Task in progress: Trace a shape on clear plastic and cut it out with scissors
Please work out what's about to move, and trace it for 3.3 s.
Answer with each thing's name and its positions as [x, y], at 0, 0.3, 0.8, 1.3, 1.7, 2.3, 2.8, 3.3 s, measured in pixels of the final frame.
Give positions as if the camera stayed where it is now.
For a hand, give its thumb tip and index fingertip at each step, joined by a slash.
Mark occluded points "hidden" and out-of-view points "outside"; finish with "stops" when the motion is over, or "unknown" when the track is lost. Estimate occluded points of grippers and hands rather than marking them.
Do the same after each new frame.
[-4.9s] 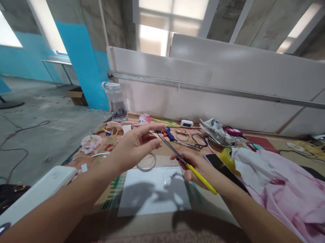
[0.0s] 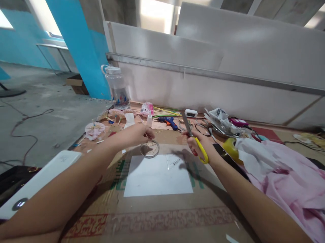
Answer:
scissors with yellow and red handles: [193, 141] [193, 138] [189, 139] [187, 142] [184, 144] stops
left hand: [149, 139]/[153, 140] [149, 142]/[152, 143] [152, 149]/[150, 152] [151, 149]/[149, 151] [151, 146]/[150, 149] [153, 140]/[154, 144] [164, 136]/[165, 138] [168, 136]/[171, 138]

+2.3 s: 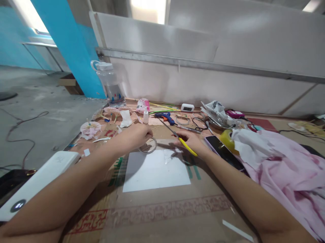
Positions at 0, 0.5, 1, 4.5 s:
small clear plastic cutout: hidden [161, 130] [165, 128] [172, 128]
left hand: [149, 136]/[151, 139] [159, 131]/[161, 133] [163, 130]/[166, 133] [168, 128]/[172, 133]

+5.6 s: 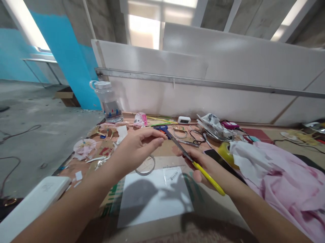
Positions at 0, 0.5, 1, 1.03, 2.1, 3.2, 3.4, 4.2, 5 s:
scissors with yellow and red handles: hidden [191, 166] [190, 170] [190, 170] [189, 172] stops
small clear plastic cutout: [166, 138] [165, 140] [167, 148] [167, 148] [168, 153] [168, 154] stops
left hand: [164, 140]/[166, 140] [165, 145]/[167, 135] [167, 153]/[171, 144] [167, 154]/[171, 144] [170, 160]/[175, 151] [167, 160]/[172, 152] stops

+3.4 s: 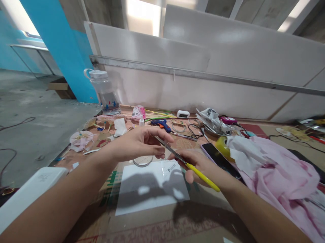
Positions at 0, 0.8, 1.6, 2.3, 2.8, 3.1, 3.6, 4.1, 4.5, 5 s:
scissors with yellow and red handles: [186, 163] [187, 164] [186, 163] [183, 153] [192, 140] [194, 140] [195, 141] [187, 148] [180, 154] [178, 159]
small clear plastic piece with traced shape: [170, 168] [170, 168] [170, 168] [170, 168] [170, 168] [170, 168] [170, 168] [170, 168] [170, 168] [163, 162]
small clear plastic cutout: [166, 146] [167, 147] [166, 147] [146, 139] hidden hidden hidden hidden hidden hidden
left hand: [166, 152]/[170, 145] [166, 153]/[171, 146] [165, 154]/[171, 145] [144, 143]/[150, 141] [143, 151]/[144, 152] [140, 158]/[138, 162] [142, 159]/[142, 161] [146, 158]/[144, 151] [143, 159]/[140, 158] [154, 164]/[154, 164]
right hand: [190, 180]/[169, 162] [186, 180]/[169, 163] [187, 178]/[170, 162] [174, 161]/[171, 153] [191, 133]/[184, 135] stops

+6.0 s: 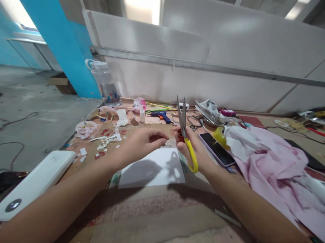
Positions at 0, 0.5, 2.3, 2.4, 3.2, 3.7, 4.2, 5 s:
scissors with yellow and red handles: [185, 138] [181, 146] hidden [183, 143] [181, 149] stops
small clear plastic piece with traced shape: [168, 140] [165, 133] [157, 120] [157, 120] [161, 133] [162, 138] stops
left hand: [166, 141]/[168, 142] [162, 132]/[164, 133] [155, 124]/[157, 112] [155, 124]/[157, 111] [159, 137]/[164, 122] [160, 140]/[165, 131] stops
right hand: [173, 142]/[173, 132] [174, 153]/[167, 141] unknown

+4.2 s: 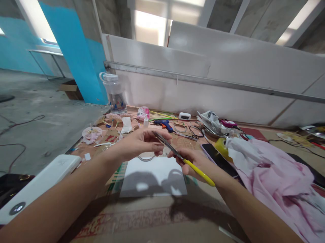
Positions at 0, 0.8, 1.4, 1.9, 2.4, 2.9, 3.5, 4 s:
scissors with yellow and red handles: [183, 159] [184, 160] [184, 161] [182, 159] [186, 145] [183, 142] stops
small clear plastic piece with traced shape: [166, 147] [166, 147] [165, 146] [158, 142] [149, 146] hidden hidden hidden
left hand: [165, 148]/[170, 140] [165, 148]/[171, 140] [164, 151]/[170, 142] [159, 145]/[166, 137] [144, 148]/[147, 152] unknown
right hand: [183, 171]/[168, 158] [186, 173]/[169, 159] [187, 173]/[170, 162] [172, 169]/[170, 161] [188, 148]/[183, 139] [185, 144]/[182, 139] stops

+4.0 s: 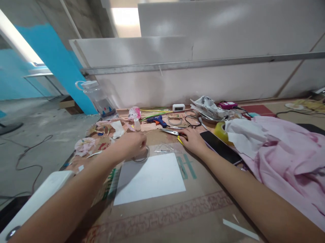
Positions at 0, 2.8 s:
left hand: [143, 146]/[143, 147] [135, 143]/[137, 143]

